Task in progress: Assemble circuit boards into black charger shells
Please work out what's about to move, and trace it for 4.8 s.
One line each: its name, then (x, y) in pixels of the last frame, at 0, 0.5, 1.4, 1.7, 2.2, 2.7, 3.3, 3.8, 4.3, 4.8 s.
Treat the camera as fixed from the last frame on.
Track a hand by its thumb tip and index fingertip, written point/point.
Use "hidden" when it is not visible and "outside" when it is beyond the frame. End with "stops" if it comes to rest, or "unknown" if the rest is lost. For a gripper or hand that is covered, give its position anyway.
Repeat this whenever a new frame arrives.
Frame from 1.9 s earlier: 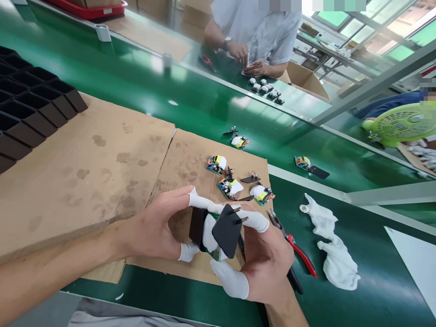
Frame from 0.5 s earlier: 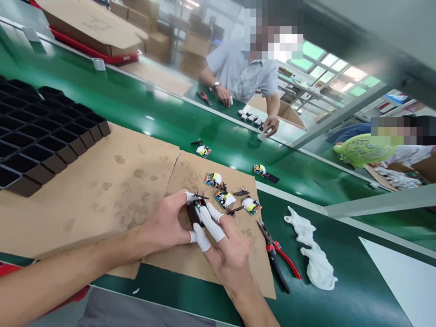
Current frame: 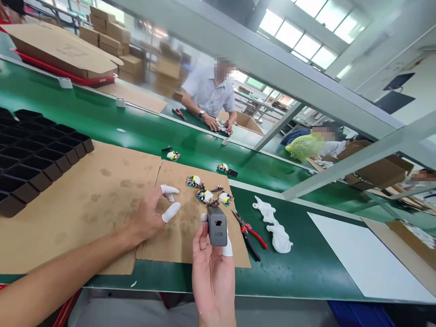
black charger shell: (217, 227) (197, 234) (197, 231) (196, 231) (207, 224) (197, 228) (193, 233) (193, 243) (192, 232) (186, 219)
circuit board with plug cover: (191, 217) (200, 230) (201, 226) (201, 226) (214, 221) (200, 224) (189, 229) (197, 243) (197, 226) (189, 218)
left hand: (173, 200)/(175, 194) (182, 217)/(183, 209) (183, 231)/(180, 225) (181, 231)/(179, 226) (182, 230)/(179, 226) (181, 225)/(178, 224) (186, 240)/(187, 232) (192, 249)/(190, 238) (194, 238)/(188, 226) (186, 227)/(179, 214)
right hand: (222, 227)/(217, 219) (202, 243)/(204, 230) (206, 243)/(197, 229) (202, 241)/(195, 231) (211, 239)/(209, 220) (205, 239)/(201, 225) (193, 240)/(201, 218) (189, 229)/(191, 227) (217, 216)/(211, 224) (213, 235)/(209, 233)

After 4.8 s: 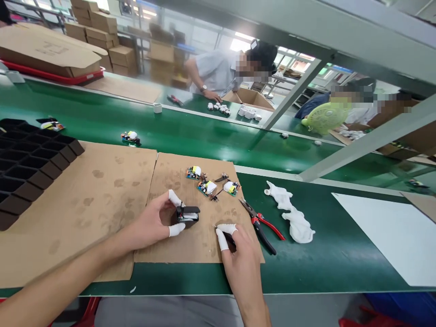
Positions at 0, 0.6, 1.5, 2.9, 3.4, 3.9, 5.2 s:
black charger shell: (186, 216) (179, 216) (179, 244) (177, 246) (178, 249) stops
circuit board with plug cover: (189, 214) (185, 217) (183, 238) (181, 243) (181, 247) stops
black tweezers: (229, 238) (227, 243) (210, 245) (205, 242) (201, 242) (197, 242) (201, 249)
left hand: (186, 225)/(178, 211) (188, 214)/(187, 213) (179, 244)/(170, 232) (175, 246)/(162, 233) (169, 241)/(162, 234) (174, 248)/(162, 234) (178, 246)/(166, 236)
right hand: (220, 229)/(217, 228) (218, 236)/(210, 225) (215, 250)/(210, 243) (214, 249)/(208, 239) unknown

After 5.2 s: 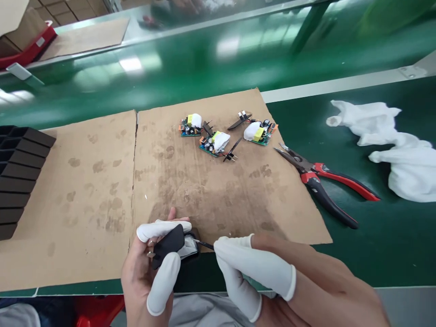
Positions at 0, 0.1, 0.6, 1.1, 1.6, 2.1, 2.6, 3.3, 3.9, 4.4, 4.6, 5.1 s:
black charger shell: (182, 249) (182, 248) (181, 248) (180, 251) (177, 264) hidden hidden hidden hidden (110, 306) (160, 230) (132, 224)
circuit board with plug cover: (188, 245) (188, 244) (188, 244) (188, 247) (176, 253) hidden hidden hidden hidden (167, 252) (177, 221) (140, 217)
black tweezers: (213, 247) (211, 245) (205, 245) (234, 226) (259, 211) stops
left hand: (174, 247)/(163, 228) (174, 248)/(163, 229) (173, 245)/(165, 230) (178, 246)/(169, 226) (184, 265)/(172, 234) unknown
right hand: (245, 256)/(224, 264) (244, 255)/(224, 264) (236, 254)/(212, 259) unknown

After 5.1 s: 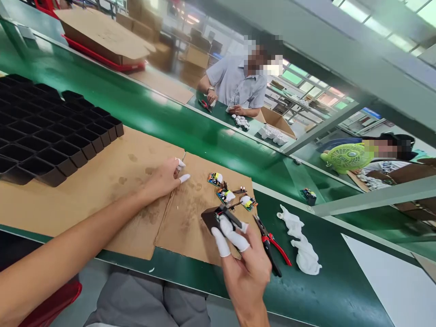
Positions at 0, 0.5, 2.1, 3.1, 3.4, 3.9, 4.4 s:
black charger shell: (213, 220) (206, 217) (216, 136) stops
circuit board with plug cover: (224, 218) (217, 212) (220, 131) stops
circuit board with plug cover: (215, 179) (215, 179) (208, 175) (213, 217) (241, 215) (249, 223) (244, 219)
black charger shell: hidden hidden hidden (198, 183) (209, 198) (212, 214) (213, 210)
left hand: (188, 173)/(183, 169) (186, 174)/(182, 170) (73, 159)/(68, 153) (198, 193)/(198, 168) (208, 208)/(211, 188) (205, 220)/(213, 202) (201, 220)/(209, 198)
right hand: (216, 233)/(213, 224) (213, 225)/(216, 215) (206, 175)/(203, 166) (211, 221)/(206, 210) (239, 221)/(240, 200) (258, 204)/(247, 195) (251, 231)/(240, 197)

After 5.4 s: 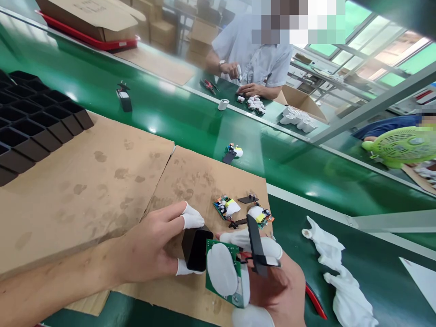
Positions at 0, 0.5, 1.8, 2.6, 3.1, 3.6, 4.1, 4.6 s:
circuit board with plug cover: (225, 271) (207, 262) (235, 270) (205, 263) (203, 261) (209, 262) (209, 264) (203, 259)
left hand: (193, 256)/(202, 232) (192, 254)/(203, 236) (201, 263)/(203, 230) (198, 263)/(205, 235) (195, 260)/(204, 234) stops
right hand: (233, 326)/(226, 245) outside/(211, 242) (242, 314)/(243, 237) (191, 298)/(215, 247) (191, 295)/(213, 240) (198, 299)/(224, 243) (199, 303)/(225, 245) (191, 289)/(211, 240)

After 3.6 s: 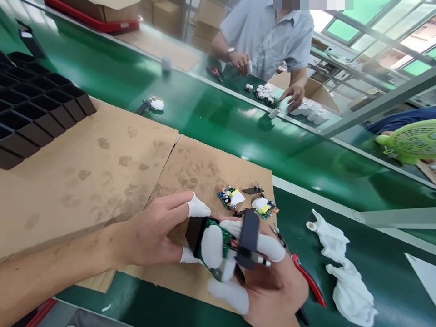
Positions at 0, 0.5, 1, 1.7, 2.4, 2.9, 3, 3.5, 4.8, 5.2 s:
circuit board with plug cover: (215, 249) (216, 251) (210, 246) (207, 242) (207, 237) (207, 230) (204, 225) (201, 215) hidden hidden
black charger shell: (197, 236) (196, 238) (194, 236) (195, 234) (197, 234) (198, 231) (198, 226) (194, 219) hidden hidden
left hand: (202, 247)/(207, 223) (201, 248)/(214, 223) (200, 247)/(212, 224) (196, 242)/(207, 225) (204, 256)/(210, 223) (205, 251)/(203, 221) (206, 250)/(202, 216) (212, 244)/(198, 213) unknown
right hand: (204, 283)/(232, 231) (204, 288)/(233, 232) (197, 274)/(218, 228) (194, 268)/(213, 227) (192, 258)/(209, 210) (194, 241)/(207, 209) (200, 244)/(215, 214) (205, 232)/(205, 211) unknown

